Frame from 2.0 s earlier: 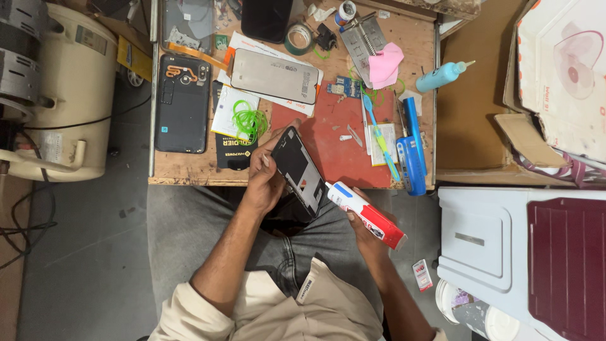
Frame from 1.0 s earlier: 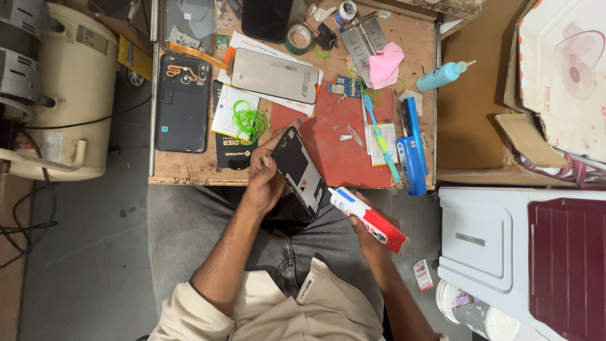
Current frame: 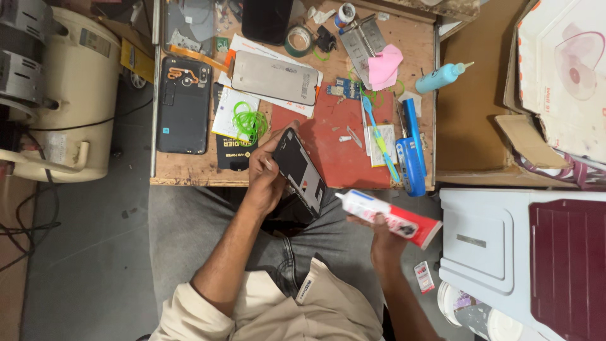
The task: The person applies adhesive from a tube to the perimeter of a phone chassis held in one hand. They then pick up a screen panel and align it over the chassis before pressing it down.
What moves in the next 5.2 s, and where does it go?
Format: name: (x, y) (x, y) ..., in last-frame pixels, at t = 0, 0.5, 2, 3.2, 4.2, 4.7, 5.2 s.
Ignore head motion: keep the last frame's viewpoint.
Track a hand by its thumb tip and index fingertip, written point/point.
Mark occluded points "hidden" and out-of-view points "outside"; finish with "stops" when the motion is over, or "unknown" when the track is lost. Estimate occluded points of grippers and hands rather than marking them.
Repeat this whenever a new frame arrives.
black and silver phone chassis: (299, 172) (304, 180) (286, 198) stops
red and white adhesive tube: (390, 218) (394, 178) (346, 175) (349, 179) (355, 184) (358, 186) (362, 190)
left hand: (272, 165)/(293, 126) (319, 218)/(277, 171) (297, 243)/(253, 213) stops
right hand: (379, 216)/(374, 199) (386, 176)/(370, 162) (326, 175)/(329, 160) (329, 179)/(329, 163) (335, 183)/(337, 168) (340, 185)/(340, 170) (343, 190)/(342, 175)

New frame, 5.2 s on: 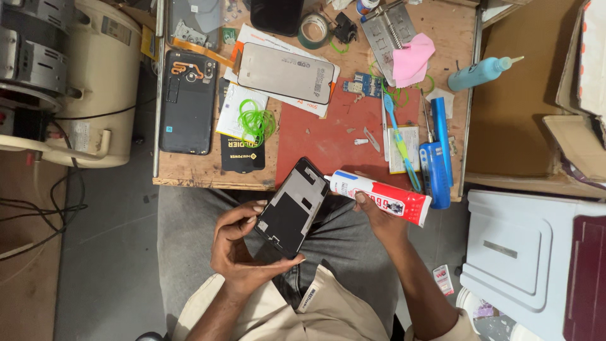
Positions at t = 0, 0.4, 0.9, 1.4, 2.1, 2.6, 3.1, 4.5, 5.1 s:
black and silver phone chassis: (293, 207) (293, 207) (294, 208) (293, 207) (294, 208) (294, 207) (294, 207) (279, 223) (294, 222)
red and white adhesive tube: (380, 196) (384, 198) (387, 200) (384, 197) (386, 201) (386, 200) (388, 203) (258, 153) (274, 159)
small white tube cap: (361, 141) (361, 141) (361, 141) (361, 141) (361, 141) (361, 141) (361, 141) (361, 141) (357, 160)
left hand: (302, 257)/(256, 224) (303, 257)/(257, 223) (304, 256)/(259, 224) (303, 256)/(257, 224) (302, 255)/(257, 223) (302, 255)/(258, 223) (302, 255)/(256, 223) (242, 240)/(245, 182) (261, 233)/(260, 182)
right hand: (358, 195)/(359, 178) (361, 197)/(362, 179) (365, 197)/(368, 179) (361, 196)/(362, 178) (364, 198)/(367, 179) (364, 199)/(366, 179) (366, 200)/(366, 186) (276, 174)/(266, 132) (356, 166)/(358, 154)

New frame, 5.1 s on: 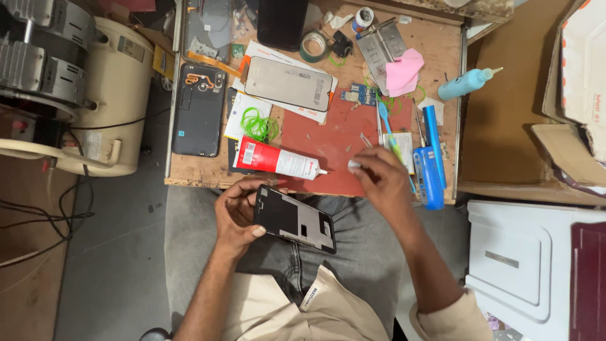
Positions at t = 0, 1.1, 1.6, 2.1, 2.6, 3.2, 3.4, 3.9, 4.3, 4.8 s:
black and silver phone chassis: (294, 220) (304, 219) (304, 221) (303, 220) (304, 220) (305, 220) (298, 226) (282, 233) (280, 230) (302, 226)
red and white adhesive tube: (277, 160) (280, 161) (280, 163) (280, 161) (281, 161) (283, 161) (291, 164) (414, 106) (397, 107) (397, 107)
small white tube cap: (354, 165) (337, 176) (327, 177) (326, 177) (327, 177) (327, 178) (338, 177) (449, 141) (441, 140) (429, 140)
left hand: (264, 227)/(264, 183) (293, 233)/(282, 188) (292, 235)/(283, 190) (292, 234)/(284, 190) (294, 235)/(284, 190) (290, 235)/(283, 189) (271, 240)/(271, 187) (235, 249)/(252, 188) (228, 249)/(252, 181) (244, 232)/(292, 173)
right hand: (353, 170)/(355, 158) (336, 182)/(335, 169) (323, 182)/(329, 167) (328, 184)/(332, 173) (332, 182)/(330, 174) (329, 182)/(329, 172) (340, 179)/(339, 171) (445, 141)/(449, 134) (407, 159)/(423, 145) (318, 238)/(313, 204)

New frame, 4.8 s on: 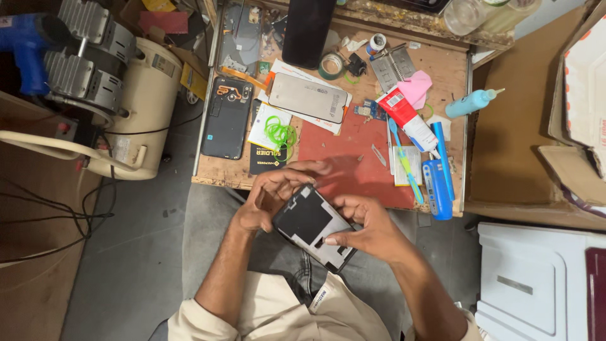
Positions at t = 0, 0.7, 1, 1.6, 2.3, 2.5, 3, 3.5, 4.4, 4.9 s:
black and silver phone chassis: (314, 228) (348, 233) (348, 242) (312, 218) (291, 185) (290, 186) (297, 191) (301, 191) (305, 196) (307, 194)
screen panel with orange flex cable: (308, 98) (308, 98) (308, 98) (308, 98) (308, 100) (328, 100) (400, 269) (363, 281) (453, 205) (423, 220)
left hand: (263, 227)/(308, 176) (261, 213)/(298, 201) (280, 219)/(281, 200) (275, 238)/(310, 167) (267, 208)/(265, 136) (267, 207)/(266, 136) (263, 209)/(277, 137) (269, 208)/(279, 135) (274, 213)/(282, 139) (281, 212)/(283, 140)
right hand: (328, 243)/(324, 210) (356, 245)/(355, 221) (360, 256)/(359, 231) (341, 216)/(338, 193) (322, 116)/(337, 95) (349, 107)/(367, 92) (428, 240)/(407, 233) (399, 250)/(363, 250) (476, 230)/(464, 181) (415, 244)/(430, 201)

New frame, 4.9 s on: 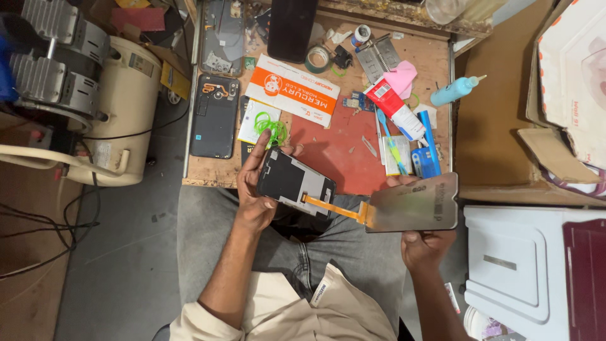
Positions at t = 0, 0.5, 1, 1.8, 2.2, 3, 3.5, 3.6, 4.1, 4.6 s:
black and silver phone chassis: (296, 186) (294, 179) (277, 175) (271, 174) (272, 175) (273, 176) stops
screen panel with orange flex cable: (413, 204) (338, 170) (292, 169) (281, 178) stops
left hand: (271, 206)/(268, 132) (283, 201)/(266, 131) (278, 201)/(263, 132) (277, 204)/(269, 140) (277, 205)/(273, 147) (276, 208)/(274, 148) stops
right hand: (406, 228)/(417, 185) (330, 201)/(353, 152) (301, 203)/(308, 164) (291, 210)/(294, 172) (288, 210)/(291, 172) (287, 213)/(289, 174) stops

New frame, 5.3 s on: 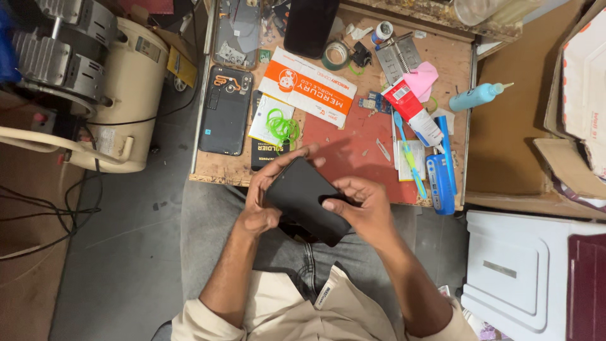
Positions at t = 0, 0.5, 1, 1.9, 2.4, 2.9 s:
black and silver phone chassis: (308, 201) (325, 201) (332, 199) (338, 194) stops
screen panel with orange flex cable: (309, 201) (325, 201) (332, 199) (338, 194) stops
left hand: (272, 219)/(300, 148) (216, 158)/(237, 175) (263, 165)/(268, 171) (260, 160)/(269, 177) (281, 168)/(290, 168) (266, 164)/(274, 179)
right hand: (325, 202)/(327, 189) (341, 208)/(345, 196) (345, 209)/(351, 197) (346, 203)/(349, 194) stops

